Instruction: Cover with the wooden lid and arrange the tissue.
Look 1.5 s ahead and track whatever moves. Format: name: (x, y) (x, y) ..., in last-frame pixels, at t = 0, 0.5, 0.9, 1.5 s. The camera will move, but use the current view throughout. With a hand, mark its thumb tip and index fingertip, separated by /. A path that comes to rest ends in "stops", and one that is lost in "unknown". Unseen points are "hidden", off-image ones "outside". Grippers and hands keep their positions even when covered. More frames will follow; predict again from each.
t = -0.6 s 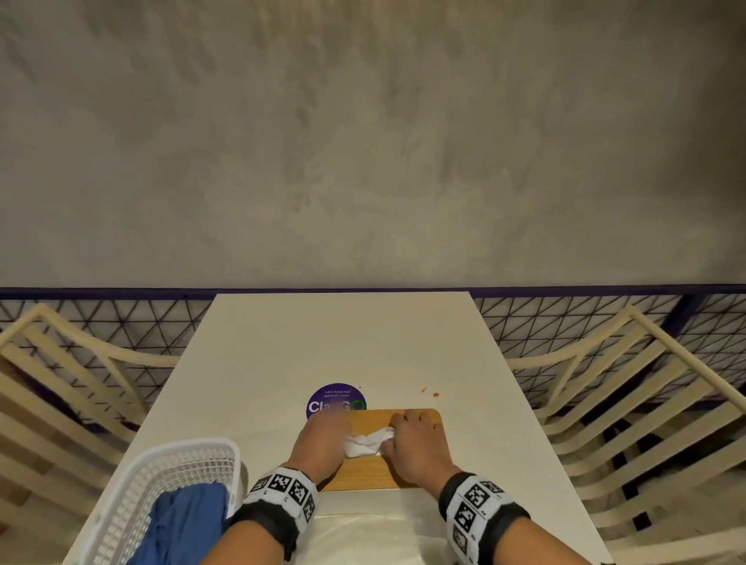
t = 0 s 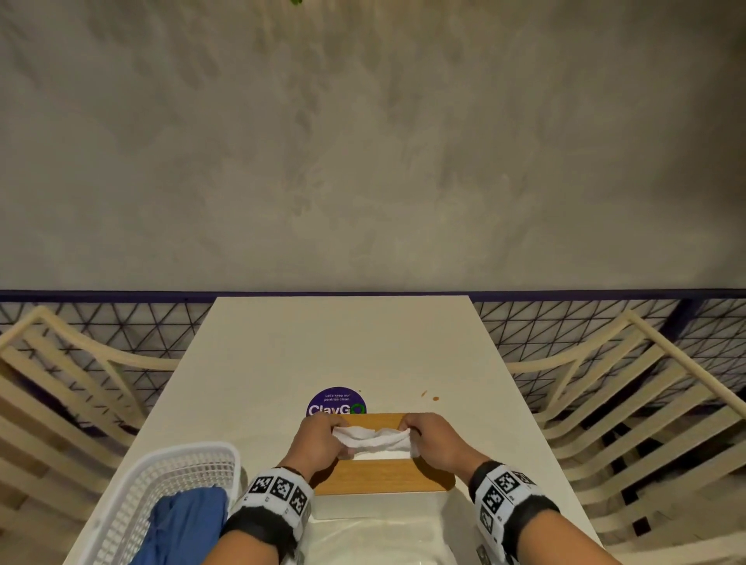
left hand: (346, 447)/(351, 438) (342, 425)/(347, 433) (341, 421)/(345, 427) (337, 418)/(342, 422)
right hand: (414, 431)/(398, 438) (409, 418)/(415, 431) (413, 433)/(423, 440) (422, 426)/(423, 435)

